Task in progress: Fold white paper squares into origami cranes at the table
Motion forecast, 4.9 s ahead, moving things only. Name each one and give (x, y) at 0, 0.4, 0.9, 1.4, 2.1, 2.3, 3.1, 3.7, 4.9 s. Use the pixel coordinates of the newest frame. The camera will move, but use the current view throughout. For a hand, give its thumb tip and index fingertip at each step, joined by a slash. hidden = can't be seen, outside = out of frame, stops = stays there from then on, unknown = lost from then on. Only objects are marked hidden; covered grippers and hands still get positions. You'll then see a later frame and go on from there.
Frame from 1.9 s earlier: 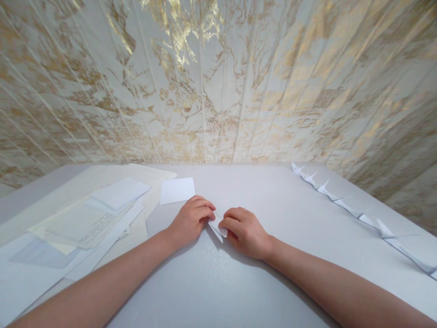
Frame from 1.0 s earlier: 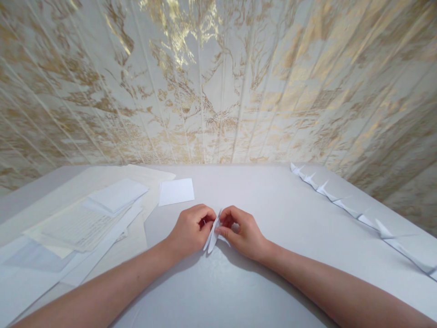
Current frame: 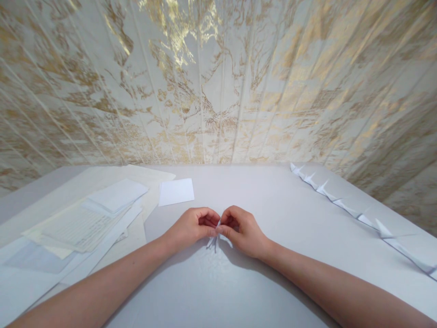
left hand: (219, 235)/(221, 225) (218, 235)/(220, 223) (226, 233)/(219, 230) (219, 227)/(216, 228) (205, 226)/(217, 232) (206, 227)/(217, 234) (216, 229)/(215, 235) (221, 225)/(210, 233) (219, 243)/(218, 212)
right hand: (219, 228)/(223, 226) (224, 229)/(223, 225) (227, 230)/(224, 227) (228, 225)/(223, 226) (225, 236)/(223, 215) (225, 238)/(222, 213) (225, 234)/(219, 229) (222, 223)/(223, 229) (222, 233)/(224, 235)

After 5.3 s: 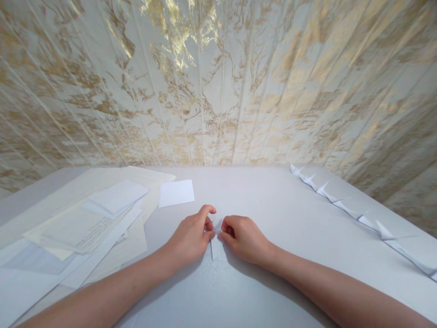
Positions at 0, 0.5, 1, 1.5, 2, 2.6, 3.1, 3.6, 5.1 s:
partly folded white paper crane: (216, 239) (217, 242) (217, 240) (218, 240) (218, 240) (218, 239) (218, 233) (219, 231) (219, 226)
left hand: (210, 233)/(216, 218) (210, 237)/(220, 238) (211, 232)/(213, 238) (211, 228)/(212, 234) (214, 230)/(210, 234) (216, 232)/(213, 231) (225, 228)/(213, 216) (226, 225)/(216, 223) (221, 218)/(215, 227)
right hand: (223, 234)/(226, 239) (223, 245)/(220, 236) (224, 234)/(223, 237) (223, 230)/(225, 233) (223, 231)/(223, 222) (226, 231)/(224, 232) (220, 224)/(223, 227) (221, 219)/(228, 224) (224, 216)/(227, 227)

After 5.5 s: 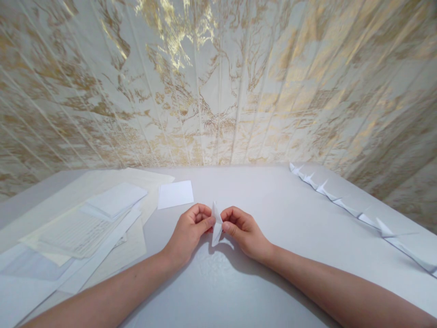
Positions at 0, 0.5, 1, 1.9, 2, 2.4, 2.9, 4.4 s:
partly folded white paper crane: (216, 225) (218, 218) (218, 223) (216, 224) (216, 226) (218, 229) (215, 237) (220, 239)
left hand: (217, 218)/(212, 219) (221, 227)/(220, 222) (216, 221)/(216, 229) (219, 226)/(209, 232) (219, 225)/(209, 231) (220, 227)/(211, 221) (222, 221)/(207, 230) (211, 240)/(221, 241)
right hand: (221, 223)/(221, 225) (223, 223)/(220, 223) (224, 222)/(224, 226) (220, 227)/(227, 230) (220, 226)/(227, 228) (221, 226)/(225, 222) (219, 232)/(222, 226) (233, 237)/(221, 234)

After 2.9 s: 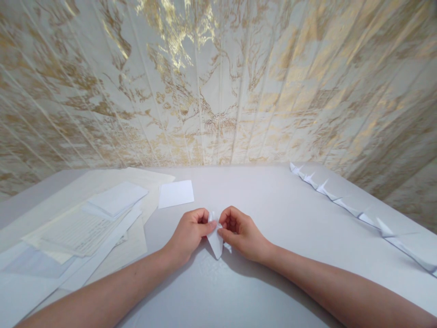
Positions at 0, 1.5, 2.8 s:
left hand: (222, 220)/(208, 228) (212, 239)/(221, 240) (210, 225)/(210, 232)
right hand: (219, 231)/(222, 225) (233, 236)/(221, 233) (223, 229)/(224, 233)

